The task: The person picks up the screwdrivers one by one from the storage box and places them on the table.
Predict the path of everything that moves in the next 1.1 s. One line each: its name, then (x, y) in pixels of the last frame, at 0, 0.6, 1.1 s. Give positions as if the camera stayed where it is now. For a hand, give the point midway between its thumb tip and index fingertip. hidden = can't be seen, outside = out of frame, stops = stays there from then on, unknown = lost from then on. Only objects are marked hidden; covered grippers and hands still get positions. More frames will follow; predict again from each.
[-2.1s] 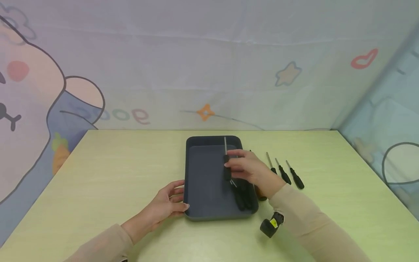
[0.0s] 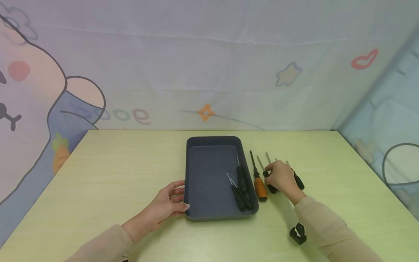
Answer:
right hand: (262, 173) (263, 171) (255, 179)

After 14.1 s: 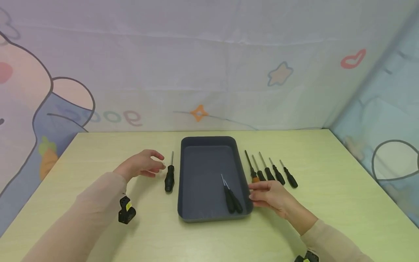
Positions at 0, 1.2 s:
left hand: (167, 161) (191, 157)

